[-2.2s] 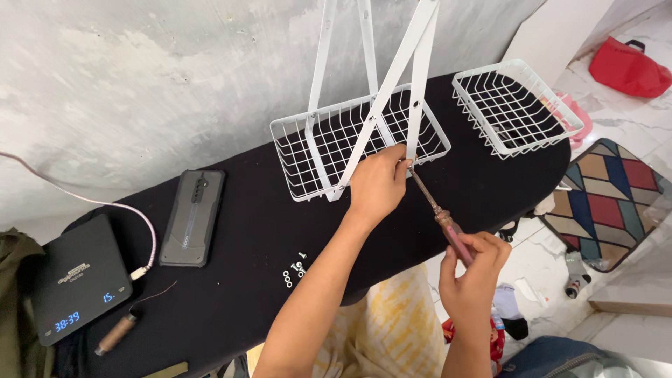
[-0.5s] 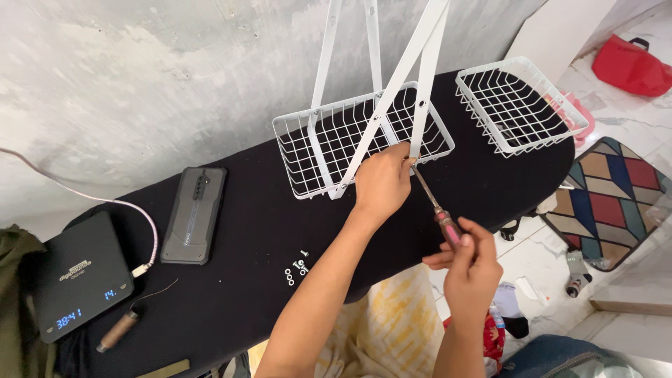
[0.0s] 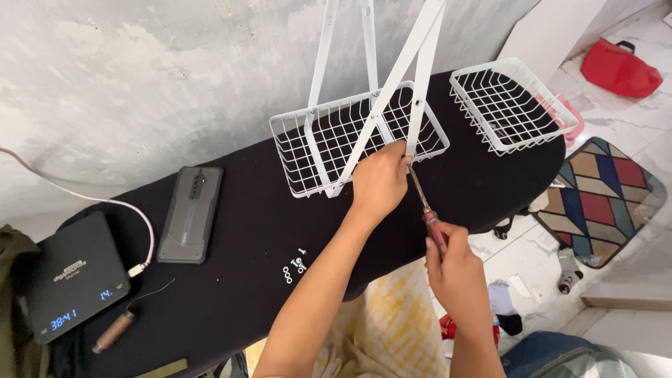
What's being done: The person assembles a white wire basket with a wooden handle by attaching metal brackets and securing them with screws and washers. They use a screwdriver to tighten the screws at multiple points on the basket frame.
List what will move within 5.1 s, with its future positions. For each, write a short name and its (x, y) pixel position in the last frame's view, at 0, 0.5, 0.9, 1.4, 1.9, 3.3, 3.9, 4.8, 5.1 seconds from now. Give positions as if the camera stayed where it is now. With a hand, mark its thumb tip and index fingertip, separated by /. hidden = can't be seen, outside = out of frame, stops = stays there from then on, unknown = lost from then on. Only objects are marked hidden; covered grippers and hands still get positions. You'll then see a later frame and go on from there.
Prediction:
pink-handled screwdriver: (429, 215) (427, 214) (436, 213) (424, 213) (435, 210) (452, 177) stops
white wire basket with wooden-handled frame: (359, 139) (359, 139) (359, 139) (359, 138) (358, 138) (360, 137) (361, 120) (349, 120) (340, 121)
small white wire basket: (511, 105) (511, 105) (511, 105) (511, 105) (511, 105) (511, 105) (519, 92) (454, 94) (420, 87)
left hand: (408, 158)/(404, 158) (408, 159)/(404, 157) (406, 159)/(405, 157) (408, 159)/(410, 156) (406, 158)/(411, 155) (404, 179)/(394, 135) (351, 161)/(346, 131) (305, 108)/(294, 72) (317, 116)/(300, 68)
right hand: (429, 238)/(442, 226) (445, 230)/(439, 221) (463, 227)/(453, 216) (420, 234)/(418, 226) (459, 221)/(457, 219) (466, 189)/(479, 174) (499, 133)/(510, 135) (520, 137)/(518, 130) (495, 127)/(494, 118)

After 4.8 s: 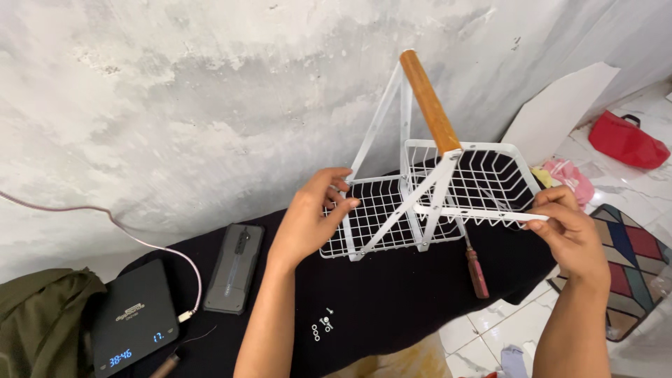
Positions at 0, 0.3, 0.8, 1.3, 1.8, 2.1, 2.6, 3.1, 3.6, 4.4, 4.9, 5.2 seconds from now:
small white wire basket: (472, 186) (444, 178) (396, 171) (394, 171) (396, 172) (396, 174) (397, 173) (397, 177) (397, 178) (386, 174) (388, 173) (392, 174)
small silver screw: hidden hidden hidden hidden hidden hidden hidden hidden hidden (329, 305) (370, 273) (403, 220)
left hand: (357, 202)/(349, 173) (368, 212)/(354, 170) (391, 233)/(376, 205) (392, 215)/(381, 210) (396, 219)/(385, 212) (393, 220)/(388, 218) (394, 220)/(387, 224) (396, 223)/(385, 221) (396, 222)/(387, 221) (393, 217)/(385, 215) (394, 219)/(385, 218) (393, 219)/(385, 220)
right hand: (528, 224)/(526, 218) (507, 213)/(506, 206) (459, 204)/(457, 200) (454, 206)/(452, 204) (456, 205)/(454, 201) (456, 208)/(454, 205) (455, 213)/(454, 208) (453, 214)/(451, 209) (453, 211)/(453, 202) (334, 313)/(329, 302) (374, 273)/(373, 268) (407, 224)/(409, 216)

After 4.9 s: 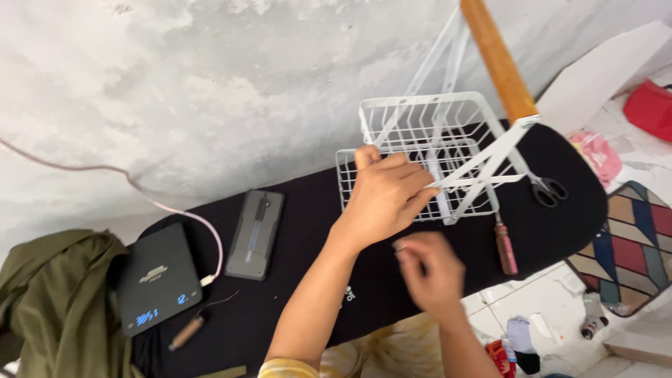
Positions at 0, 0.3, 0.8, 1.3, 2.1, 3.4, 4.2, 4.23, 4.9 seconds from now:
small silver screw: (399, 248) (444, 195) (436, 191) (436, 193) (438, 186) stops
right hand: (404, 249)/(403, 243) (447, 199)/(453, 190) (442, 195)/(456, 181) (445, 192)/(446, 185) (454, 218)/(464, 203) (342, 293)/(342, 281) (343, 294)/(341, 278) (344, 294)/(341, 278) (413, 257)/(418, 253)

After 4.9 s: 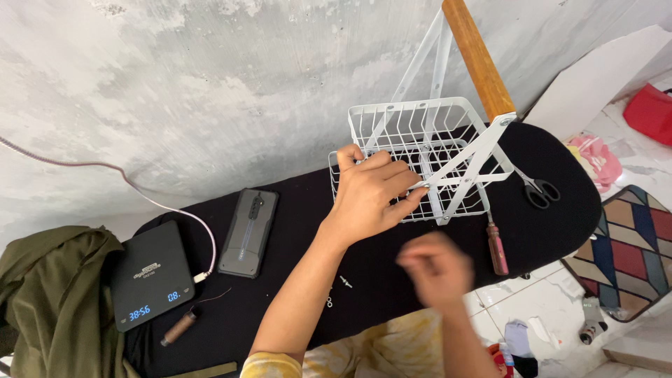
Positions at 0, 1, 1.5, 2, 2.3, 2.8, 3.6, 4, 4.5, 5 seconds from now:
small silver nut: (400, 259) (421, 183) stops
right hand: (403, 255)/(408, 251) (427, 185)/(425, 179) (427, 183)/(425, 179) (423, 186)/(429, 182) stops

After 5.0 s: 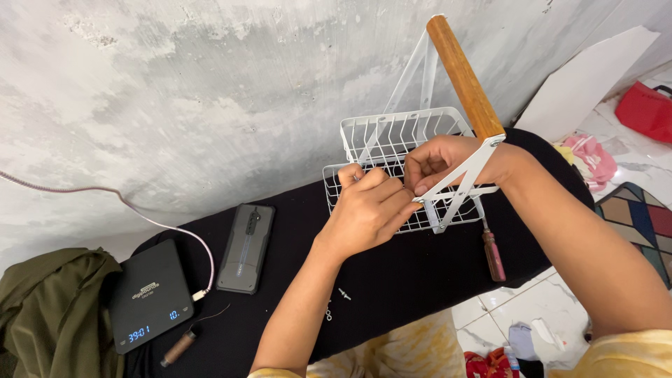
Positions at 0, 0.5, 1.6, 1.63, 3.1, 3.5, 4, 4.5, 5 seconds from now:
left hand: (419, 206)/(407, 205) (418, 207)/(406, 205) (420, 207)/(409, 205) (420, 207)/(409, 205) (419, 206)/(408, 204) (419, 207)/(407, 205) (421, 207)/(408, 205) (422, 206)/(409, 204) (438, 196)/(430, 198)
right hand: (417, 197)/(422, 193) (420, 196)/(424, 191) (422, 197)/(426, 192) (422, 197)/(426, 192) (416, 178)/(432, 190) (416, 172)/(427, 190) (413, 169)/(434, 188) (451, 141)/(455, 155) (502, 221)/(508, 224)

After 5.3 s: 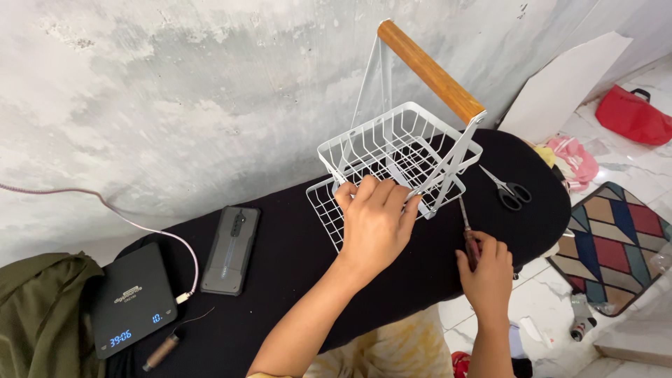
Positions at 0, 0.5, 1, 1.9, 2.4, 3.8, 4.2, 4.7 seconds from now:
pink-handled screwdriver: (468, 233) (517, 249) (478, 265) (477, 255) (481, 249) (475, 264) (478, 258) (478, 254)
left hand: (418, 198)/(408, 198) (421, 198)/(413, 193) (415, 200)/(418, 194) (416, 201)/(419, 189) stops
right hand: (459, 252)/(475, 236) (514, 281)/(530, 262) (484, 292)/(493, 268) (489, 288)/(497, 272) (511, 280)/(524, 255) (490, 293)/(513, 283) (496, 284)/(519, 265) (513, 281)/(512, 260)

